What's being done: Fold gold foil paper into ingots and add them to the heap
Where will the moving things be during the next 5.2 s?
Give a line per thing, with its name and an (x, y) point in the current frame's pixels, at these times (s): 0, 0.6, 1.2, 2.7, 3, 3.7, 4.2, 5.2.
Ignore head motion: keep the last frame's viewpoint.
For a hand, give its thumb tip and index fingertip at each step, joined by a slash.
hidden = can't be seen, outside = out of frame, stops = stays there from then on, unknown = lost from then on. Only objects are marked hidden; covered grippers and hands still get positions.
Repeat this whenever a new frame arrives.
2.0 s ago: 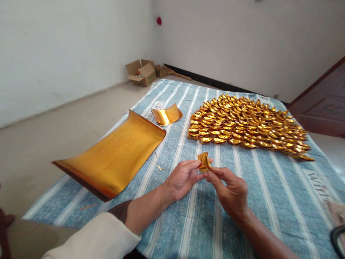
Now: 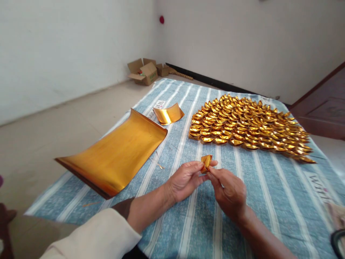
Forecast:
folded gold foil ingot: (206, 163) (205, 164) (208, 163) (203, 165) (204, 164) (204, 168) (206, 171) (206, 172)
left hand: (205, 165)/(212, 167) (197, 157)/(207, 163) (205, 167)/(209, 163) (206, 167)/(209, 166) (206, 167)/(210, 165) (203, 164)/(202, 160) (201, 168)/(203, 173) (200, 169)/(201, 176)

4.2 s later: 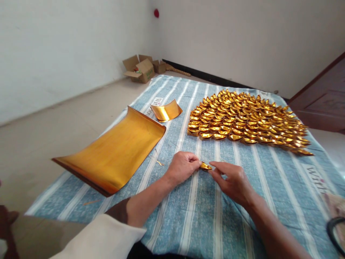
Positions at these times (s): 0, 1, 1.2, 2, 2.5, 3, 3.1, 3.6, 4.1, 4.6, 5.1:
folded gold foil ingot: (205, 166) (205, 167) (204, 167) (204, 167) (205, 168) (205, 167) (205, 166) (207, 163) (204, 159) (202, 157) (201, 155)
left hand: (200, 163)/(202, 168) (199, 164)/(200, 171) (199, 164)/(200, 171) (198, 165)/(201, 172) (199, 165)/(201, 171) (202, 163)/(202, 168) (201, 160)/(203, 165) (203, 160)/(205, 161) (200, 157)/(202, 157) (198, 157)/(201, 155) (195, 154)/(197, 152)
right hand: (211, 169)/(208, 169) (210, 168)/(206, 172) (210, 168)/(206, 172) (210, 168)/(205, 171) (210, 168)/(205, 171) (210, 168)/(206, 169) (211, 166)/(208, 167) (212, 160)/(210, 165) (209, 160)/(206, 160) (205, 159)/(203, 160) (202, 158)/(203, 154)

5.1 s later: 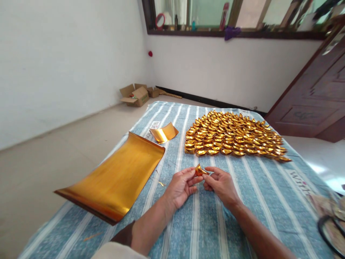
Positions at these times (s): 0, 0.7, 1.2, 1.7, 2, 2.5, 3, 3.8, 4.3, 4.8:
folded gold foil ingot: (201, 171) (198, 172) (197, 171) (200, 181) (200, 180) (201, 183) (201, 184) (202, 186) (202, 188) (202, 190)
left hand: (195, 171)/(197, 168) (197, 171)/(198, 169) (194, 171)/(195, 168) (196, 175)/(197, 172) (197, 176)/(197, 171) (198, 179)/(199, 172) (197, 180)/(200, 173) (198, 181)/(202, 175) (200, 182)/(202, 176) (202, 183)/(204, 177)
right hand: (202, 174)/(202, 170) (200, 171)/(199, 170) (197, 174)/(197, 172) (202, 172)/(200, 172) (202, 173)/(198, 173) (202, 175)/(198, 174) (203, 177)/(200, 176) (203, 182)/(199, 176) (203, 183)/(198, 182) (205, 185)/(200, 183)

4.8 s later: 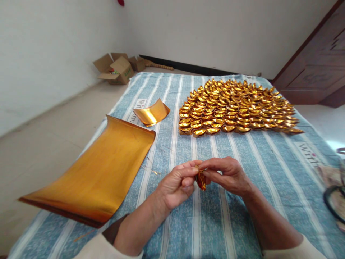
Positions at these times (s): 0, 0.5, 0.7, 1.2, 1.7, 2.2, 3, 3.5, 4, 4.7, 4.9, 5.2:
folded gold foil ingot: (201, 180) (201, 181) (201, 180) (201, 181) (202, 179) (206, 172) (194, 157) (196, 155) (205, 153) (225, 143) stops
left hand: (200, 172)/(203, 163) (201, 173)/(204, 166) (200, 173)/(204, 166) (201, 173)/(203, 165) (200, 171)/(201, 164) (203, 173)/(203, 165) (191, 161)/(187, 152) (194, 161)/(190, 153) (197, 162)/(195, 154) (199, 164)/(198, 158) stops
right hand: (204, 174)/(197, 172) (203, 175)/(194, 174) (204, 174)/(195, 173) (203, 174)/(196, 174) (204, 173)/(197, 172) (209, 165)/(206, 164) (204, 167)/(204, 161) (205, 162)/(203, 163) (215, 155)/(211, 158) (234, 144)/(232, 148) (233, 141)/(230, 143) (232, 145)/(229, 140)

